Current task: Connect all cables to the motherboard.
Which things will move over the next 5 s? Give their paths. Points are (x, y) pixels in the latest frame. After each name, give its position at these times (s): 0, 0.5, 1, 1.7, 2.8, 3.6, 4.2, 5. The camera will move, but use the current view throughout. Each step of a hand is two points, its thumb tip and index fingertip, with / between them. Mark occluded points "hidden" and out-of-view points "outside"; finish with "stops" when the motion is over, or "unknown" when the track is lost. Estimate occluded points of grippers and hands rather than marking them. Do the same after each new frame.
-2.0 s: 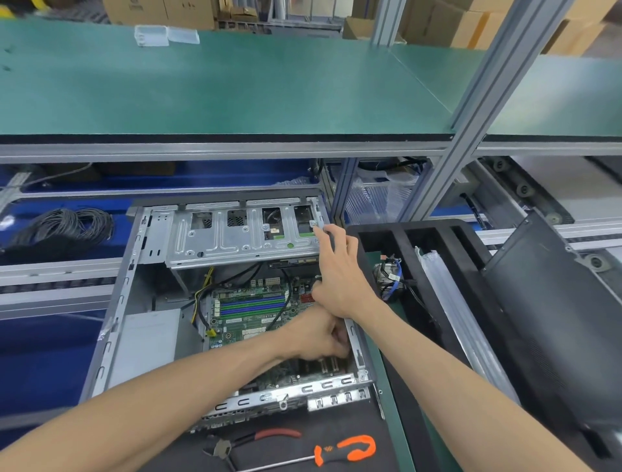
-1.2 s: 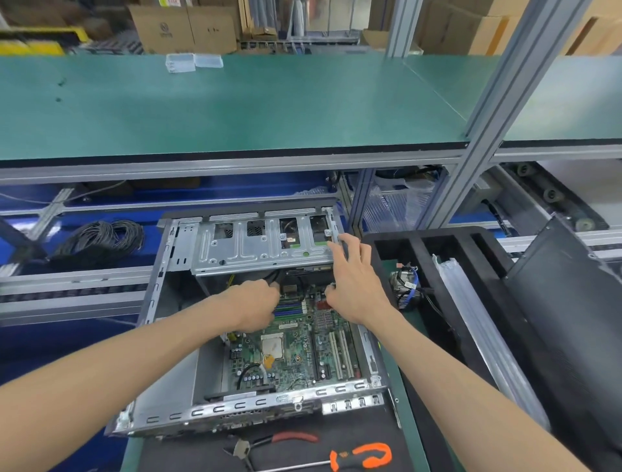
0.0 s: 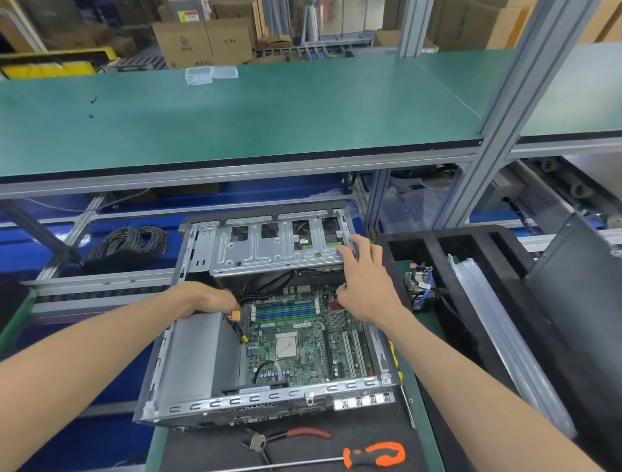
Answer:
black cable with orange connector: (235, 315) (228, 306) (222, 310) (228, 311) stops
green RAM stick: (285, 303) (285, 303) (285, 303) (285, 303) (274, 299) (267, 298) (303, 259) (406, 338)
left hand: (233, 308)/(228, 295) (237, 299)/(237, 311) (231, 299)/(227, 306) (248, 299)/(244, 309) (248, 301)/(246, 310) (243, 304)/(246, 309) (244, 304)/(244, 309) (291, 300)/(292, 299)
right hand: (347, 287)/(341, 254) (347, 286)/(337, 257) (319, 317)/(313, 302) (323, 291)/(332, 294) (326, 293)/(328, 298) (304, 295)/(294, 294) (317, 272)/(322, 269) (413, 346)/(421, 350)

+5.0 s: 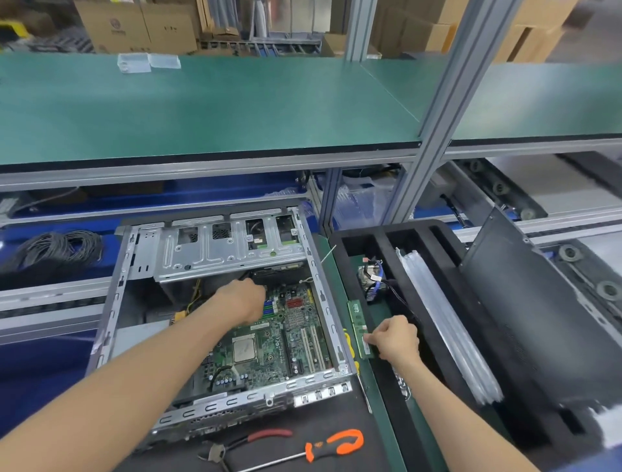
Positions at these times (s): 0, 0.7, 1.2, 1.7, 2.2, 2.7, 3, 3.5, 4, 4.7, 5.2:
square CPU chip: (244, 348) (244, 348) (244, 348) (244, 348) (244, 348) (244, 348) (244, 348) (244, 348) (244, 348) (248, 345) (248, 298)
left hand: (247, 302)/(248, 300) (237, 323)/(237, 313) (230, 359)/(240, 331) (225, 355)/(240, 333) (227, 355)/(235, 333) (245, 367)/(236, 336) (242, 361)/(237, 337) (244, 365)/(236, 340) (241, 365)/(237, 341) (238, 359)/(232, 341) (244, 311)/(233, 294)
right hand: (368, 336)/(374, 339) (258, 318)/(254, 316) (250, 365)/(264, 337) (250, 361)/(263, 341) (250, 319)/(262, 316) (261, 316)/(270, 317) (271, 319)/(275, 319) (270, 319)/(274, 318) (270, 319)/(274, 316) (269, 318)/(273, 316) (253, 288)/(250, 300)

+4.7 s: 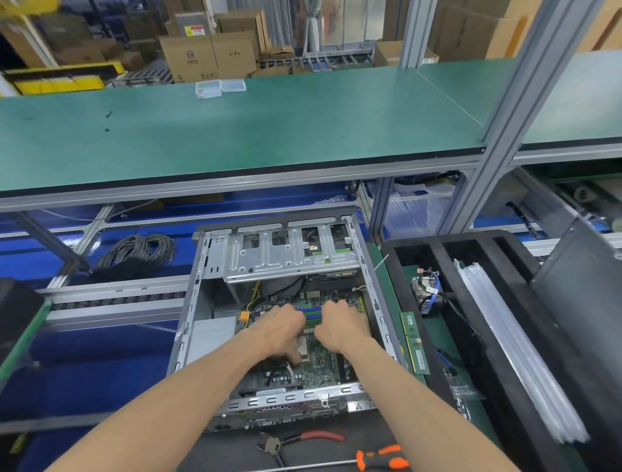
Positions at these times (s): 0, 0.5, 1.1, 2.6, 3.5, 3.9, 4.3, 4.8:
square CPU chip: (302, 346) (304, 301) (386, 246) (398, 297) stops
orange and black screwdriver: (367, 460) (367, 460) (367, 460) (367, 460) (367, 460) (367, 460) (367, 460) outside
left hand: (293, 359)/(287, 341) (301, 313)/(291, 297) (374, 255)/(371, 237) (335, 276)/(346, 259) (288, 367)/(296, 369) (304, 354)/(300, 363) (320, 408)/(312, 407) (318, 454)/(317, 458)
right hand: (323, 323)/(327, 320) (309, 292)/(306, 304) (393, 245)/(387, 244) (395, 277)/(396, 271) (334, 346)/(326, 341) (326, 346)/(325, 345) (333, 441)/(346, 439) outside/(344, 454)

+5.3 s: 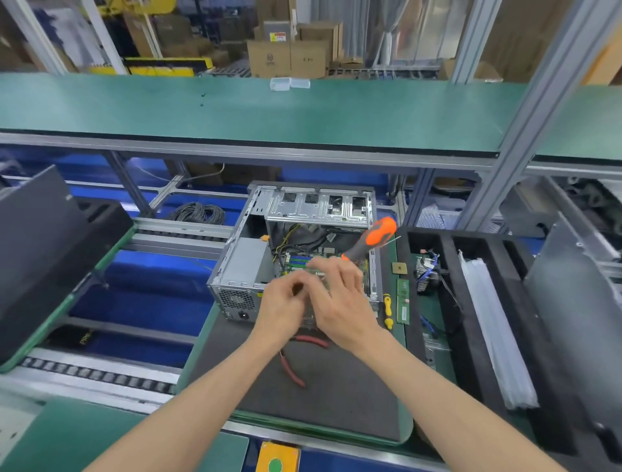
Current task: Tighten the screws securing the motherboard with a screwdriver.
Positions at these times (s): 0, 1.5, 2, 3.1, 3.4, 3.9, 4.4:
orange and black screwdriver: (356, 252) (270, 112) (274, 142) (285, 176) stops
left hand: (309, 290)/(322, 287) (277, 158)/(283, 155) (278, 178)/(283, 173) (279, 216)/(276, 225) (271, 247)/(267, 254) (266, 257)/(284, 244) (274, 264)/(278, 247)
right hand: (320, 281)/(309, 273) (293, 237)/(294, 237) (297, 239)/(297, 239) (276, 178)/(280, 176) stops

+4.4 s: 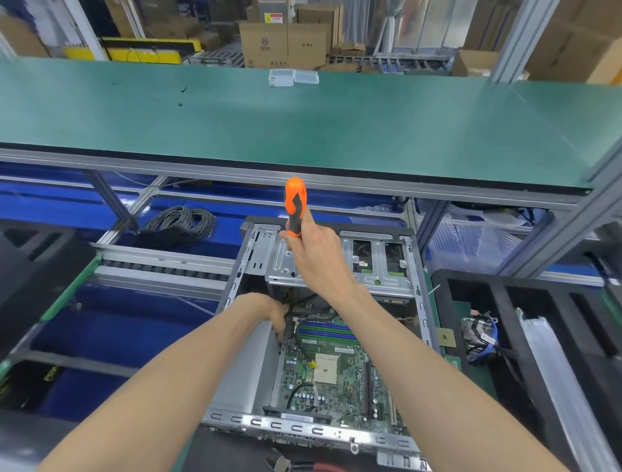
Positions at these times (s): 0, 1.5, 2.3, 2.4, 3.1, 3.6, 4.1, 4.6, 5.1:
orange and black screwdriver: (294, 228) (319, 182) (317, 214) (311, 205) (305, 235) (297, 251) (293, 255) (291, 259) (289, 264)
left hand: (279, 338)/(283, 304) (302, 302)/(298, 308) (308, 302)/(289, 316) (309, 307)/(290, 321) (295, 313)/(294, 312) (292, 311)/(284, 320) (287, 311)/(276, 323) (275, 278)/(283, 246) (298, 257)/(303, 241)
right hand: (282, 231)/(292, 222) (305, 210)/(305, 218) (304, 244)/(303, 250) (300, 252)/(301, 258) (294, 273)/(295, 287) (289, 284)/(293, 297) (287, 288)/(291, 302) (289, 297)/(287, 308) (287, 295)/(287, 299)

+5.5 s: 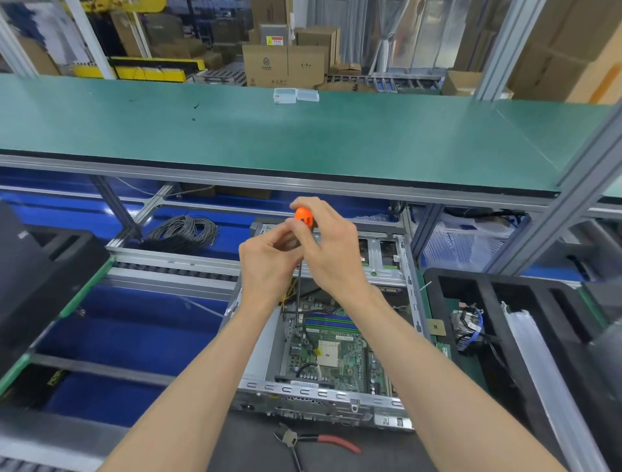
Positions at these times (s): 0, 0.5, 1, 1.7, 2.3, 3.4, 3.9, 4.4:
left hand: (311, 242)/(308, 221) (308, 252)/(310, 243) (311, 255)/(318, 245) (305, 257)/(307, 256) (303, 253)/(307, 250) stops
right hand: (295, 217)/(293, 207) (270, 216)/(299, 219) (298, 237)/(285, 233) (271, 224)/(287, 216) (275, 221)/(290, 222) (284, 228)/(286, 216) (289, 239)/(277, 223) (288, 238)/(282, 220)

